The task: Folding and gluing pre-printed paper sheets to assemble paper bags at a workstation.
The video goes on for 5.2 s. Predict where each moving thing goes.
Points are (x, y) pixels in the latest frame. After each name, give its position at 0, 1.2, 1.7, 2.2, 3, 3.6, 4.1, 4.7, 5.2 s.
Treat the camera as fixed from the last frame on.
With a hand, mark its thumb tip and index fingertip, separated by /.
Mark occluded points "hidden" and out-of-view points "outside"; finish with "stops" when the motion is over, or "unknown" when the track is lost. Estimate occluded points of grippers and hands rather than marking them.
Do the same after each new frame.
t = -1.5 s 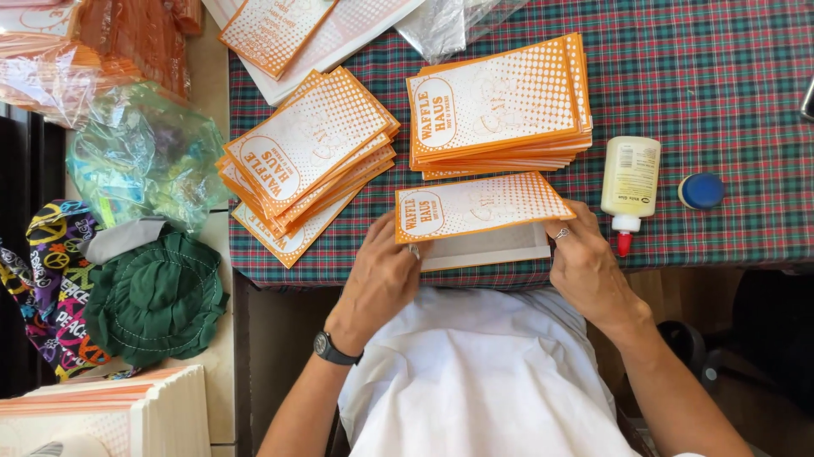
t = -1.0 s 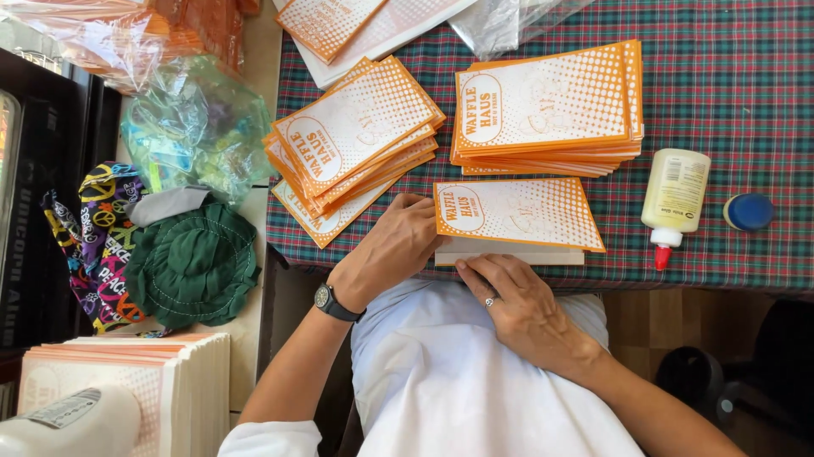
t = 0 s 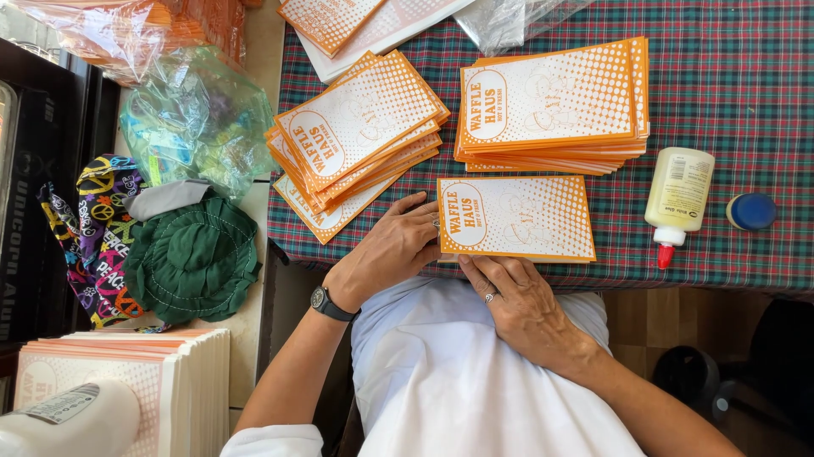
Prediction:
left hand: (450, 250)/(441, 244) (450, 261)/(447, 237) (451, 262)/(450, 233) (447, 262)/(471, 260) (453, 260)/(480, 264) (440, 259)/(452, 263) (442, 249)/(439, 254) (479, 247)/(467, 228) (482, 253)/(453, 236)
right hand: (485, 285)/(455, 258) (531, 284)/(510, 261) (548, 287)/(526, 262) (542, 281)/(491, 260) (603, 289)/(599, 264) (516, 288)/(488, 267) (499, 278)/(455, 258) (498, 293)/(491, 266) (556, 288)/(550, 259)

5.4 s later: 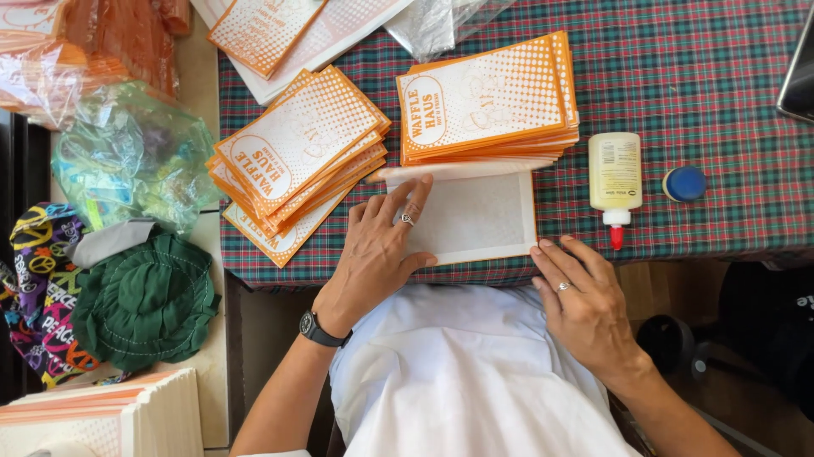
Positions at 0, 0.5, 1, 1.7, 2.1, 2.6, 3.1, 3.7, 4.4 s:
orange and white Waffle Haus paper bag: (464, 211) (453, 217) (450, 201) (451, 197) (450, 197) (450, 204) (448, 191) (447, 173) (461, 173)
glue bottle with red nozzle: (616, 179) (615, 180) (638, 171) (582, 164) (587, 207) (622, 221) (557, 244) (441, 251) (603, 184)
left hand: (435, 260)/(428, 179) (487, 215)/(479, 219) (503, 240)/(490, 178) (503, 262)/(489, 176) (505, 282)/(492, 178) (501, 256)/(490, 179) (472, 239)/(471, 217) (473, 196)/(483, 196) (481, 159)/(453, 84)
right hand: (540, 274)/(534, 249) (616, 190)/(647, 163) (616, 187)/(650, 152) (565, 173)/(601, 153) (576, 219)/(602, 198) (614, 235)/(645, 213) (549, 258)/(580, 238) (419, 273)/(435, 240) (609, 172)/(625, 151)

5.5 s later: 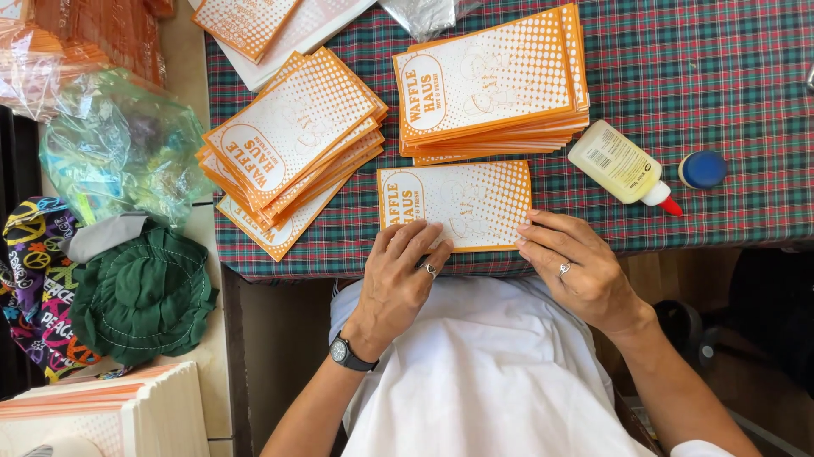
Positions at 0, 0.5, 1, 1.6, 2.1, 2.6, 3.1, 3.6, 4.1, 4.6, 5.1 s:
orange and white Waffle Haus paper bag: (455, 207) (453, 208) (454, 208) (453, 209) (455, 209) (454, 209) (455, 210) (444, 211) (440, 250) (294, 122) (298, 127)
orange and white Waffle Haus paper bag: (483, 76) (483, 76) (483, 76) (483, 76) (483, 76) (483, 76) (483, 76) (483, 76) (479, 80) (458, 214) (466, 210)
left hand: (441, 248)/(450, 244) (438, 252)/(447, 246) (414, 253)/(425, 246) (410, 254)/(424, 247) (411, 257)/(427, 250) (410, 245)/(423, 250) (448, 207)/(446, 167) (415, 213)/(368, 168) (433, 267)/(464, 232) (382, 183)/(338, 119) (446, 219)/(448, 199)
right hand: (523, 245)/(518, 247) (520, 245)/(514, 249) (518, 244)/(512, 248) (522, 241)/(514, 241) (518, 242)/(512, 216) (525, 245)/(519, 173) (524, 249)/(514, 172) (530, 257)/(519, 176) (536, 142)/(519, 94) (507, 255)/(494, 241) (584, 234)/(552, 202)

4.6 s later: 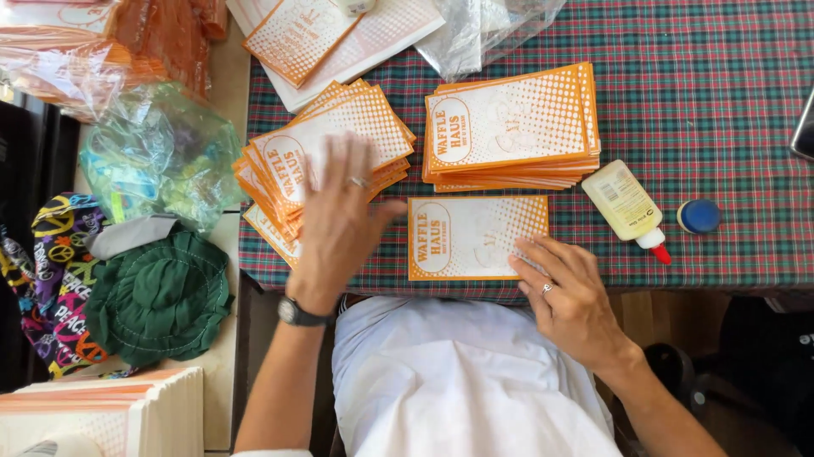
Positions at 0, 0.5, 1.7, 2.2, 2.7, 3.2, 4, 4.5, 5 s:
left hand: (408, 204)/(373, 142) (463, 242)/(465, 224) (457, 227)/(467, 223) (442, 245)/(434, 241) (429, 268)/(426, 255) (432, 273)/(423, 259) (437, 280)/(422, 261) (434, 282)/(422, 260) (423, 277)/(449, 260)
right hand: (519, 280)/(508, 266) (591, 265)/(563, 233) (519, 273)/(491, 260) (462, 293)/(433, 279) (461, 295)/(427, 276) (460, 296)/(427, 275) (464, 296)/(430, 278) (528, 298)/(491, 279) (542, 294)/(507, 275)

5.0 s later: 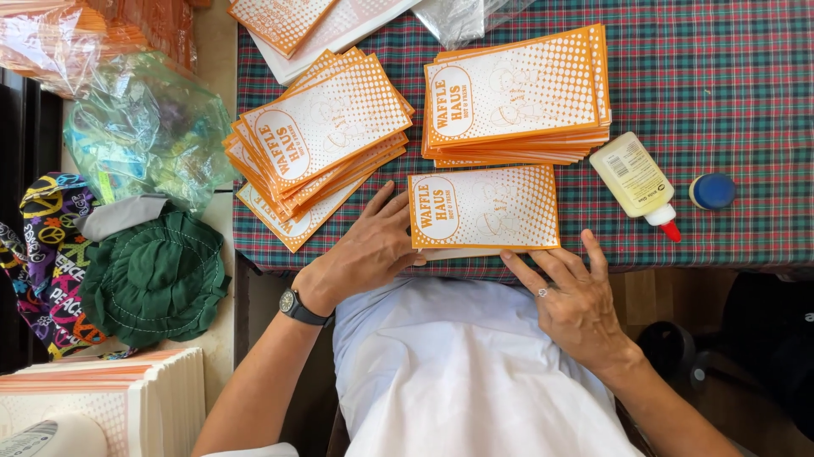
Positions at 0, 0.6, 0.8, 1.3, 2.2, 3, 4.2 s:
orange and white Waffle Haus paper bag: (483, 211) (485, 214) (486, 214) (487, 213) (486, 212) (477, 196) (478, 176)
glue bottle with red nozzle: (635, 180) (635, 180) (635, 180) (635, 180) (635, 180) (631, 183) (628, 218)
left hand: (421, 258)/(448, 240) (419, 247)/(457, 242) (408, 258)/(422, 263) (423, 259)/(444, 243) (450, 257)/(442, 212) (522, 213)/(512, 172) (529, 276)/(523, 165)
right hand: (542, 274)/(507, 255) (607, 268)/(578, 256) (519, 294)/(477, 283) (496, 273)/(461, 260) (547, 277)/(513, 258) (623, 203)/(651, 146) (622, 228)/(641, 210)

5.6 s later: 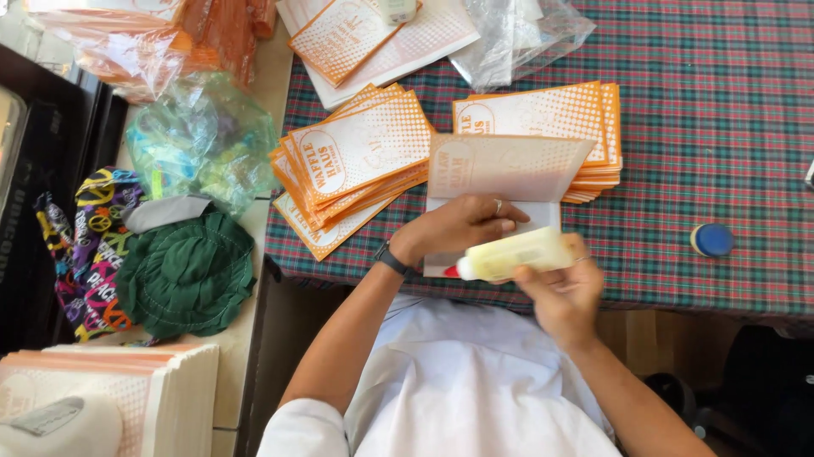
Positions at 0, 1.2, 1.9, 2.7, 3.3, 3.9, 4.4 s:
orange and white Waffle Haus paper bag: (499, 197) (489, 227) (487, 228) (485, 230) (475, 229) (477, 232) (476, 257)
orange and white Waffle Haus paper bag: (530, 114) (530, 114) (530, 114) (530, 114) (530, 114) (530, 114) (536, 148)
glue bottle with red nozzle: (515, 255) (660, 220) stops
left hand: (514, 225)/(525, 222) (453, 279)/(466, 277) (447, 259)/(458, 253) (446, 262)/(454, 255) (527, 230)/(522, 220) (429, 202)/(414, 182) (466, 288)/(489, 261)
right hand: (515, 271)/(539, 246) (565, 269)/(560, 270) (538, 273)/(533, 274) (536, 271)/(535, 268) (529, 280)/(539, 213) (540, 274)/(545, 215) (576, 182)/(560, 178)

